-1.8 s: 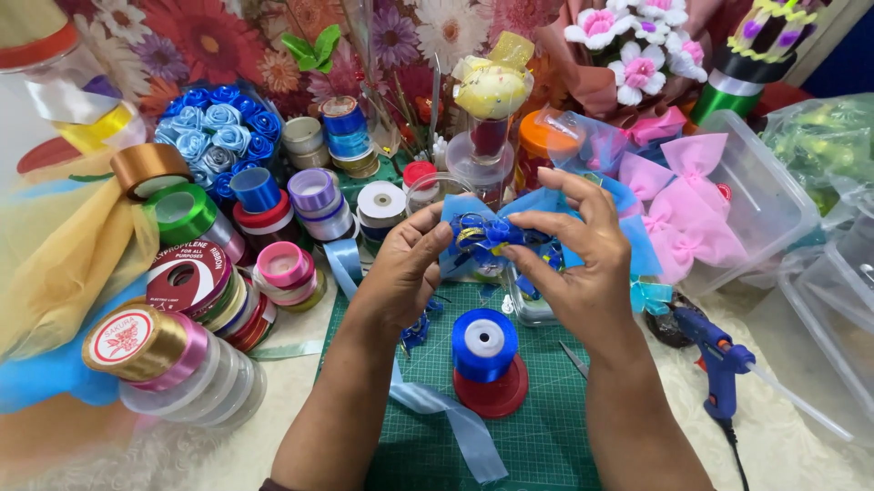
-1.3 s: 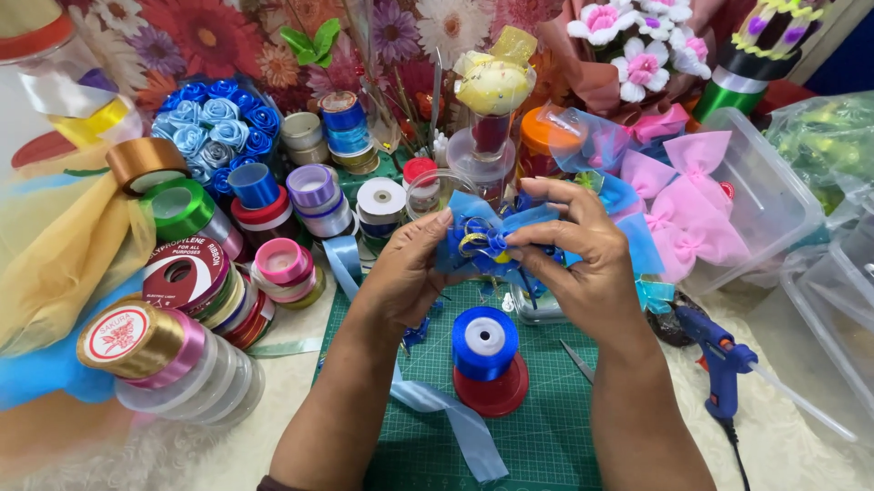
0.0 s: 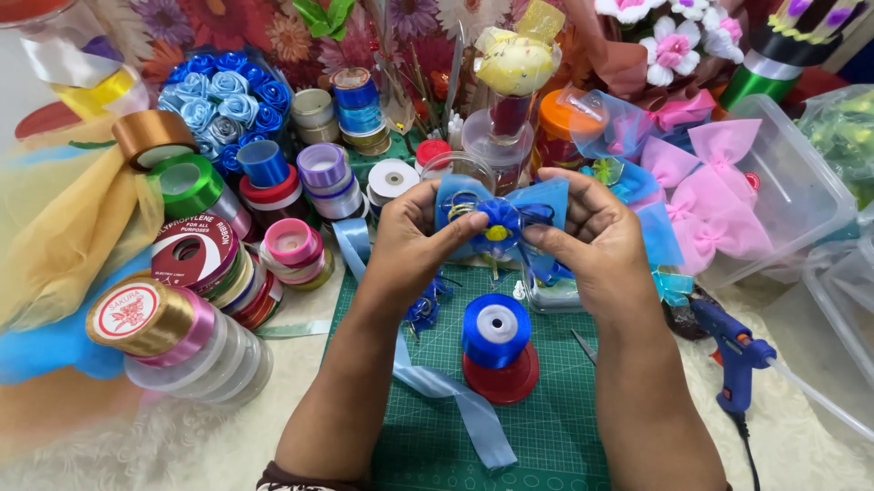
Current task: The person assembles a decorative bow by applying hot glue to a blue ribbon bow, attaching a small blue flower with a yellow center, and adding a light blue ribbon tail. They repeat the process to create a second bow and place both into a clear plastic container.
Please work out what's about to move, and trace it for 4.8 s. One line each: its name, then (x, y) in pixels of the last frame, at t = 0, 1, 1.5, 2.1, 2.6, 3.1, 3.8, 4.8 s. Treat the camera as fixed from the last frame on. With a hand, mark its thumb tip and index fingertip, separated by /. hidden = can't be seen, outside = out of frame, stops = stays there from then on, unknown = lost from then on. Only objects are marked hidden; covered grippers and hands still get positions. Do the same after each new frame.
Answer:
light blue bow with blue flower: (500, 222) (514, 239) (606, 243) (575, 383) (546, 401) stops
royal blue satin ribbon roll: (496, 330) (496, 330) (501, 331) (487, 283) (485, 285) stops
light blue tulle bow: (655, 232) (655, 232) (655, 232) (655, 232) (655, 232) (655, 232) (655, 232) (586, 269)
left hand: (485, 218)/(482, 197) (459, 237)/(432, 160) (503, 394)/(514, 274) (493, 313)/(485, 238) (485, 317)/(480, 255) (362, 298)/(364, 288) (375, 350)/(358, 300) (488, 324)/(463, 261)
right hand: (526, 231)/(540, 176) (552, 218)/(558, 174) (667, 223)/(672, 174) (612, 371)/(612, 335) (570, 388)/(582, 350) (591, 375)/(589, 348) (665, 347)/(665, 314) (630, 239)/(635, 238)

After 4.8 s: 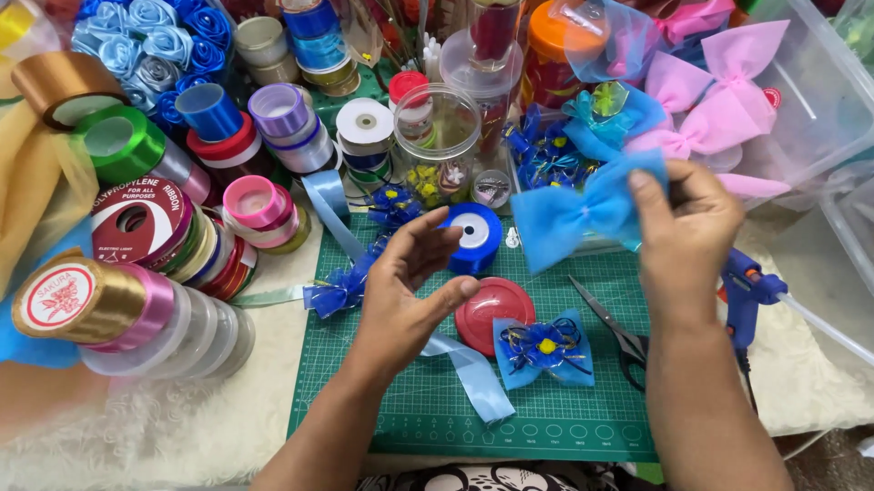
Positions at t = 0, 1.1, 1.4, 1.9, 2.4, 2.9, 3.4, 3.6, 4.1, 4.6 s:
light blue tulle bow: (587, 211) (499, 316) (509, 332) (490, 308) (431, 315) (427, 330) (464, 346) (466, 355) (499, 344) (472, 294)
blue hot glue gun: (746, 289) (746, 289) (746, 289) (739, 278) (758, 303) (697, 312) (578, 292) (578, 299) (609, 289) (574, 357)
left hand: (477, 280)/(447, 210) (485, 344)/(483, 325) (490, 382)/(495, 368) (474, 313)/(475, 298) (451, 293)/(480, 281) (471, 310)/(494, 314) (515, 329)/(533, 375) (518, 347)/(536, 389) (477, 347)/(492, 339) (462, 300)/(467, 295)
right hand: (634, 173)/(640, 171) (730, 360)/(743, 372) (726, 333)/(787, 316) (729, 297)/(740, 294) (791, 326)/(750, 305) (719, 351)/(679, 333) (538, 355)/(539, 308) (540, 360)/(547, 317) (560, 341)/(577, 304) (574, 386)/(582, 350)

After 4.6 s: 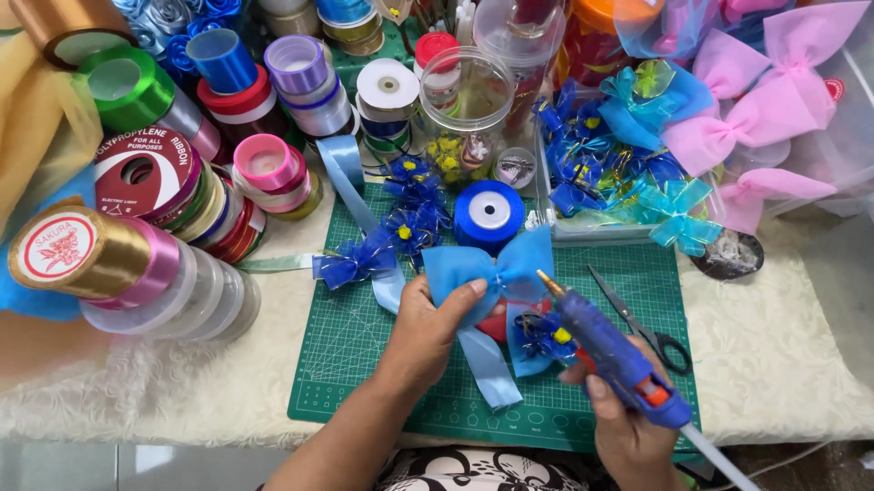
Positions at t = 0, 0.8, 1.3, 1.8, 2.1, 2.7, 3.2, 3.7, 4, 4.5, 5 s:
light blue tulle bow: (493, 277) (497, 274) (498, 274) (497, 272) (496, 272) (397, 274) (390, 285) (389, 285) (393, 284) (390, 284) (367, 287)
blue hot glue gun: (615, 355) (578, 351) (579, 350) (577, 353) (577, 353) (803, 293) (792, 279) (820, 326) (817, 322) (831, 325) (834, 344)
pink tulle bow: (758, 194) (758, 194) (758, 194) (758, 194) (758, 194) (758, 194) (758, 194) (758, 194) (758, 194) (758, 194) (786, 202)
left hand: (483, 282)/(487, 277) (489, 282)/(487, 275) (492, 282)/(490, 273) (491, 277)/(491, 270) (488, 279)/(488, 271) (387, 282)/(386, 273) (379, 298)/(375, 286) (379, 297)/(374, 285) (383, 296)/(381, 287) (380, 297)/(375, 280) (353, 299)/(352, 286)
right hand: (593, 380)/(604, 343) (567, 369)/(571, 357) (568, 369)/(575, 361) (565, 373)/(575, 361) (565, 374)/(574, 362) (768, 307)/(770, 318) (766, 290)/(761, 297) (791, 338)/(776, 344) (780, 339)/(776, 332) (796, 370)/(794, 346) (766, 266)/(737, 249)

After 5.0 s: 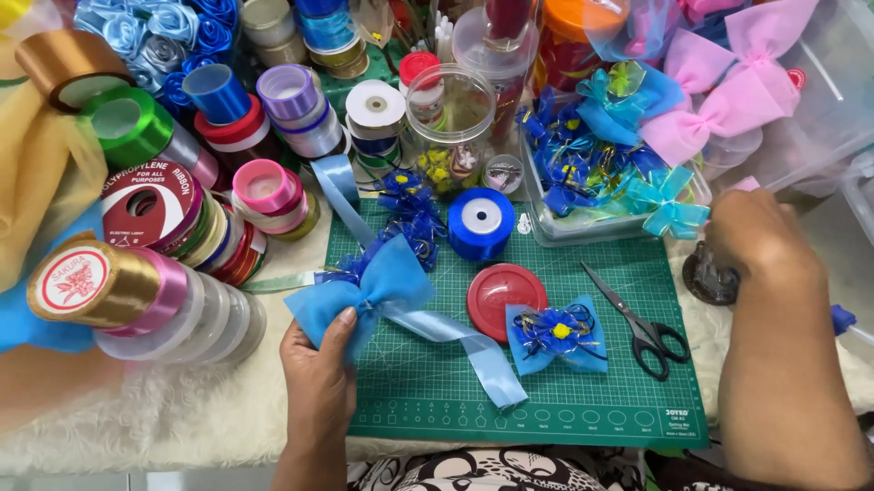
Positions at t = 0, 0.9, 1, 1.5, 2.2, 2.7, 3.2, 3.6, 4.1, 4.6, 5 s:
light blue tulle bow: (363, 299) (283, 310) (281, 310) (162, 381) (259, 317) (269, 289) (408, 224) (411, 202) (338, 191) (398, 196) (460, 235)
dark blue ribbon flower with yellow center: (412, 236) (412, 236) (412, 236) (401, 246) (400, 246) (433, 224) (452, 265) (453, 231) (482, 192) (486, 331) (473, 305)
pink tulle bow: (744, 187) (679, 71) stops
left hand: (351, 311)/(349, 299) (268, 330)/(272, 322) (265, 330)/(268, 323) (150, 429)/(112, 388) (244, 349)/(236, 339) (232, 318)/(257, 268) (379, 237)/(380, 224) (391, 219)/(386, 221) (317, 218)/(311, 212) (395, 202)/(383, 199) (456, 249)/(448, 230)
right hand: (746, 249)/(718, 236) (487, 203)/(465, 193) (466, 212)/(448, 202) (414, 245)/(392, 219) (424, 240)/(402, 239) (460, 213)/(448, 213) (468, 245)/(459, 245) (449, 248)/(463, 201) (496, 202)/(498, 188) (510, 305)/(494, 301) (506, 289)/(512, 287)

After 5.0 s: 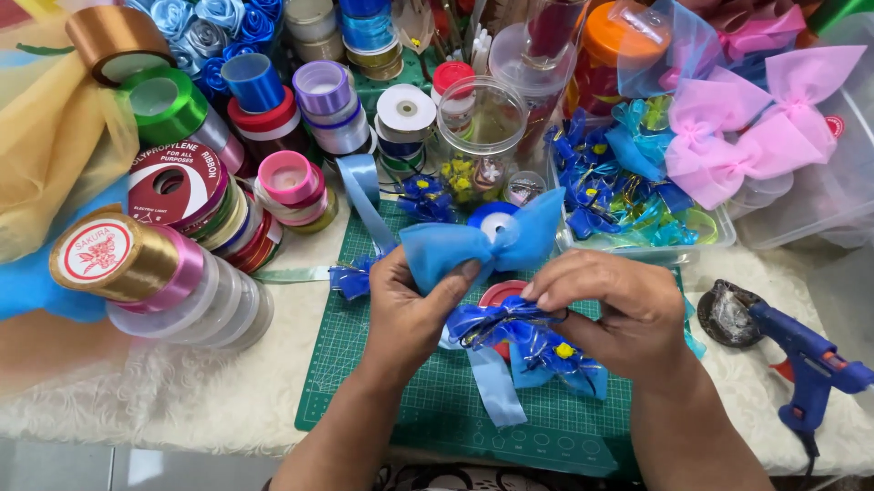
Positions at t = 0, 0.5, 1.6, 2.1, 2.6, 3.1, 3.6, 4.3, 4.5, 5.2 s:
light blue tulle bow: (485, 248) (493, 280) (506, 233) (541, 119) (562, 117) (553, 134) (562, 140) (561, 139) (557, 138) (544, 132)
dark blue ribbon flower with yellow center: (500, 322) (506, 332) (535, 260) (572, 145) (584, 149) (561, 159) (563, 158) (559, 150) (558, 148) (546, 144)
left hand: (480, 262)/(473, 242) (486, 298)/(488, 279) (533, 280)/(506, 224) (556, 145)/(533, 99) (526, 119)/(557, 110) (559, 171)/(533, 106) (569, 170)/(550, 144) (565, 156)/(555, 126) (563, 153)/(554, 125) (554, 152)/(537, 133)
right hand: (527, 308)/(535, 306) (538, 295)/(539, 327) (567, 252)/(566, 218) (594, 155)/(637, 101) (589, 155)/(615, 135) (650, 173)/(655, 61) (557, 176)/(582, 129) (555, 153)/(571, 126) (556, 148)/(569, 125) (543, 148)/(558, 121)

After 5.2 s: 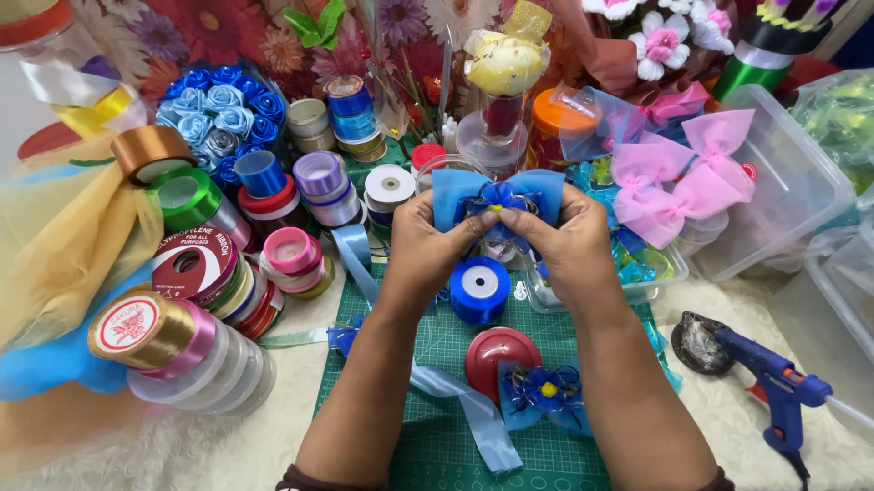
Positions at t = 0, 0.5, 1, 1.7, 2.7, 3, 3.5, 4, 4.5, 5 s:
light blue tulle bow: (497, 198) (505, 204) (497, 205) (497, 209) (495, 202) (493, 203) (478, 207) (484, 197) (498, 178) (478, 182)
dark blue ribbon flower with yellow center: (498, 207) (504, 216) (497, 216) (495, 223) (495, 214) (493, 210) (478, 216) (485, 207) (498, 182) (476, 187)
left hand: (505, 213)/(491, 199) (515, 231)/(498, 207) (510, 227)/(491, 204) (511, 227)/(493, 207) (497, 219)/(486, 199) (503, 216)/(489, 198) (494, 216)/(480, 198) (493, 216)/(479, 189) (377, 176)/(458, 153) (506, 194)/(478, 159)
right hand: (498, 210)/(508, 188) (494, 228)/(503, 198) (485, 219)/(490, 207) (486, 220)/(491, 215) (485, 233)/(495, 214) (488, 218)/(496, 212) (478, 215)/(479, 220) (491, 222)/(498, 202) (538, 184)/(547, 165) (531, 184)/(544, 164)

